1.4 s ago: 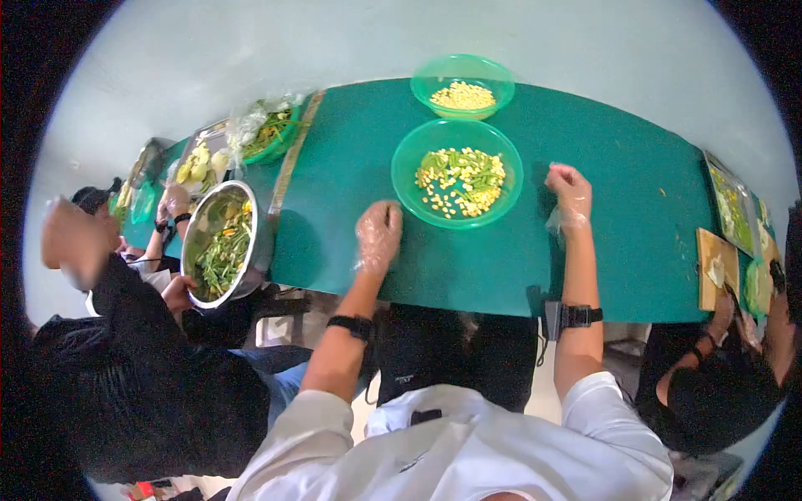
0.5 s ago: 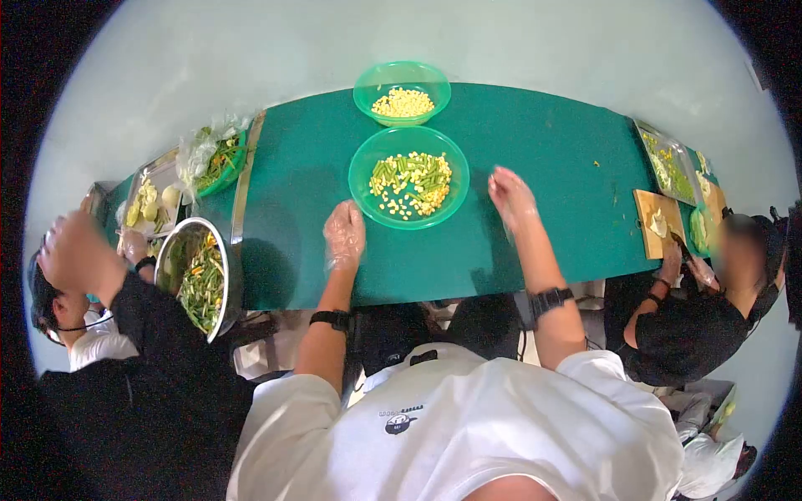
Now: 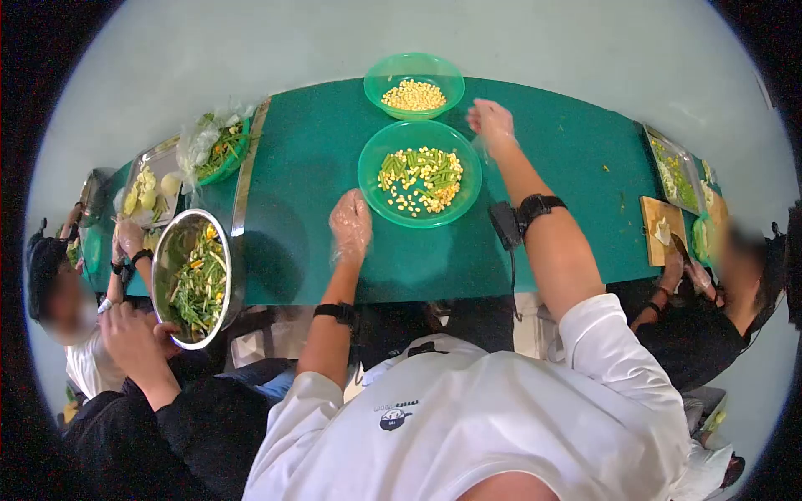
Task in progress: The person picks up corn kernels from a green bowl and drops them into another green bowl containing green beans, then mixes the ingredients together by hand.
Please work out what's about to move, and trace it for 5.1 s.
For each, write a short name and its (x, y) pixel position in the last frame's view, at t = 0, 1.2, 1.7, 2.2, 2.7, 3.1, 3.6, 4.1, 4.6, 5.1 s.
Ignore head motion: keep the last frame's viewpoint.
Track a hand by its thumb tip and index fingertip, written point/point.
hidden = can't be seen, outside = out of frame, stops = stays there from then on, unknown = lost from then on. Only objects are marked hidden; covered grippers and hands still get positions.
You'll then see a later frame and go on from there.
left hand: (358, 197)/(360, 194) (428, 188)/(428, 165) (443, 188)/(454, 173) (411, 180)/(415, 169) (433, 200)/(440, 193) (429, 207)/(438, 179) (438, 197)/(450, 179) (447, 190)/(444, 184) (407, 151)/(405, 136) (439, 196)/(439, 186)
right hand: (479, 101)/(469, 105) (484, 172)/(486, 181) (483, 172)/(487, 180) (482, 172)/(485, 178) (481, 171)/(485, 177) (481, 172)/(485, 178) (479, 170)/(484, 177) (482, 171)/(485, 178) stops

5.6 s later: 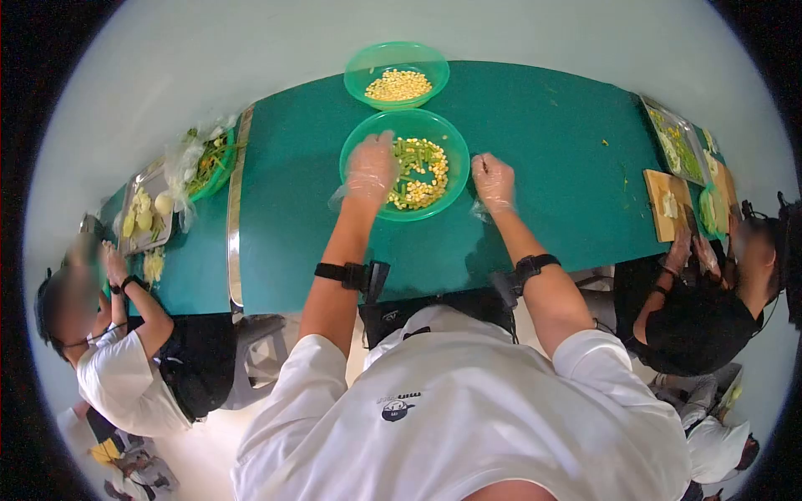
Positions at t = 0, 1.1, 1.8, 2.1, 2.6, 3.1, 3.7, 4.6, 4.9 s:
left hand: (392, 155)/(395, 144) (443, 178)/(442, 173) (464, 170)/(457, 173) (464, 173)/(459, 187) (408, 130)/(415, 129) (404, 148)/(405, 130) (399, 143)/(400, 137) (404, 157)/(399, 136) (403, 151)/(402, 136)
right hand: (478, 158)/(481, 164) (469, 165)/(469, 171) (471, 166)/(470, 172) (473, 163)/(471, 169) (473, 161)/(470, 170) (474, 163)/(471, 174) (475, 157)/(475, 172) (476, 133)/(469, 152) (475, 134)/(470, 152)

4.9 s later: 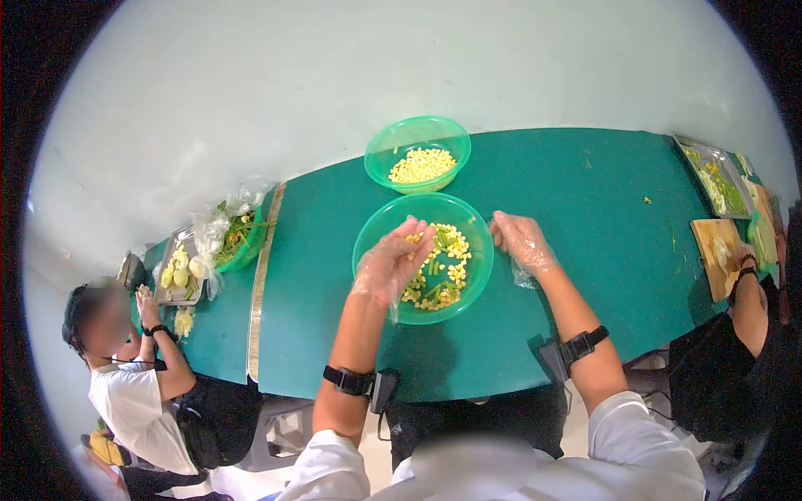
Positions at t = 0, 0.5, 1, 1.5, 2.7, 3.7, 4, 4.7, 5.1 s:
handful of yellow corn kernels: (415, 237) (395, 191) (374, 166) (379, 163) hidden hidden hidden hidden hidden
left hand: (414, 238)/(415, 222) (365, 171)/(396, 168) (369, 159)/(363, 151) (373, 159)/(371, 151) (382, 152)/(379, 147) (352, 204)/(363, 218) (362, 213)/(367, 226) (369, 218)/(376, 225) (367, 216)/(376, 225)
right hand: (497, 213)/(495, 234) (494, 222)/(494, 235) (497, 220)/(497, 233) (498, 217)/(497, 233) (502, 212)/(497, 233) (500, 216)/(497, 231) (491, 190)/(490, 207) (497, 183)/(505, 195) (497, 185)/(503, 191)

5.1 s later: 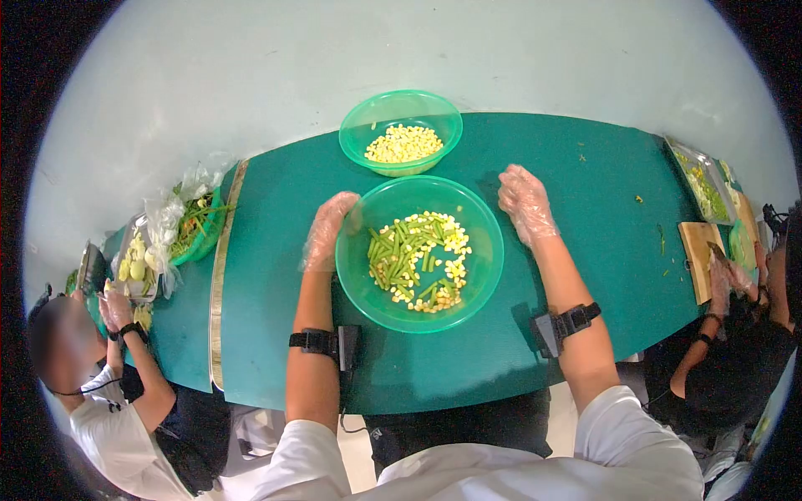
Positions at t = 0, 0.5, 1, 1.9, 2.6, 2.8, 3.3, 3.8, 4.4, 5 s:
left hand: (349, 201)/(359, 212) (350, 200)/(361, 208) (363, 212)/(360, 201) (356, 197)/(364, 195) (353, 198)/(363, 195) (355, 197)/(361, 194) (357, 200)/(363, 196) stops
right hand: (504, 173)/(510, 180) (514, 165)/(511, 183) (516, 164)/(504, 152) (361, 451)/(319, 420) (354, 462)/(321, 447) (345, 422)/(300, 390) (376, 450)/(343, 415) (603, 287)/(599, 281) outside outside

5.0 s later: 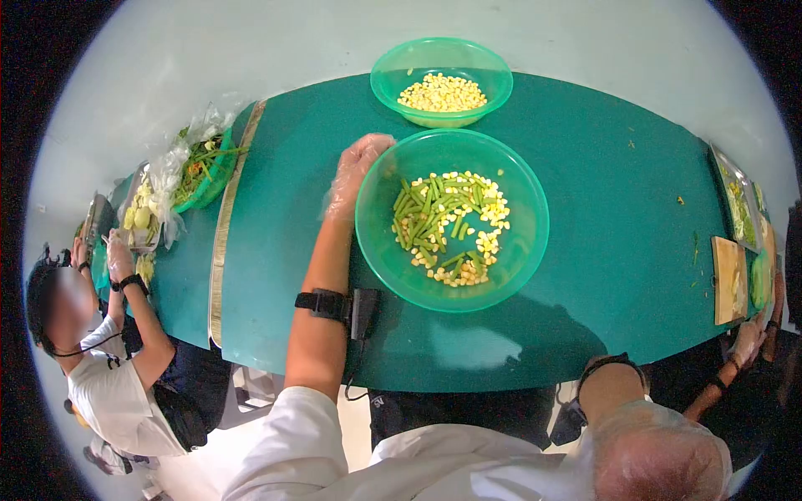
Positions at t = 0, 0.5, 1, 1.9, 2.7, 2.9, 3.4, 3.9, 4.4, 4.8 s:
right hand: outside outside outside (486, 200)/(483, 193) (476, 195)/(472, 188) (481, 189)/(474, 183) (500, 210)/(494, 203) (486, 214)/(489, 209) (489, 217)/(496, 217) (485, 210)/(489, 208)

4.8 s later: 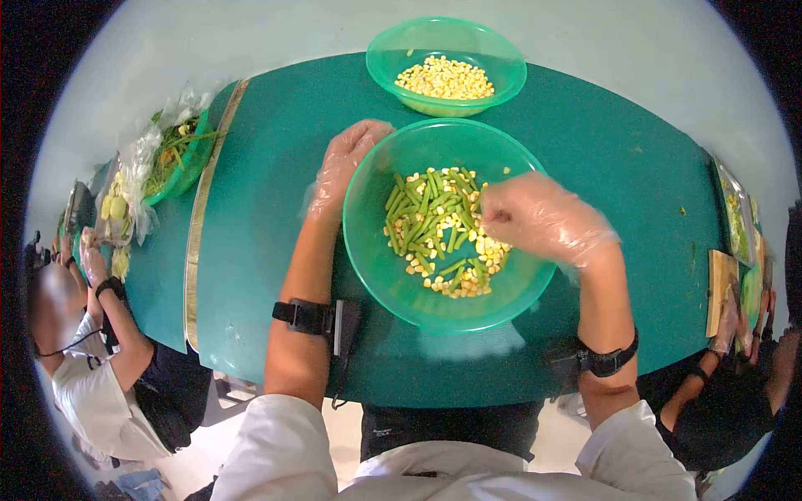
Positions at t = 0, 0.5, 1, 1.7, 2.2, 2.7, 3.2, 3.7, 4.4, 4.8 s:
left hand: (383, 129)/(390, 138) (384, 139)/(377, 155) (374, 149)/(374, 171) (383, 169)/(386, 142) (379, 151)/(389, 151) (384, 171)/(385, 141) (384, 162)/(389, 143) (371, 144)/(389, 146) stops
right hand: (494, 217)/(498, 214) (531, 135)/(528, 110) (524, 173)/(521, 158) unknown

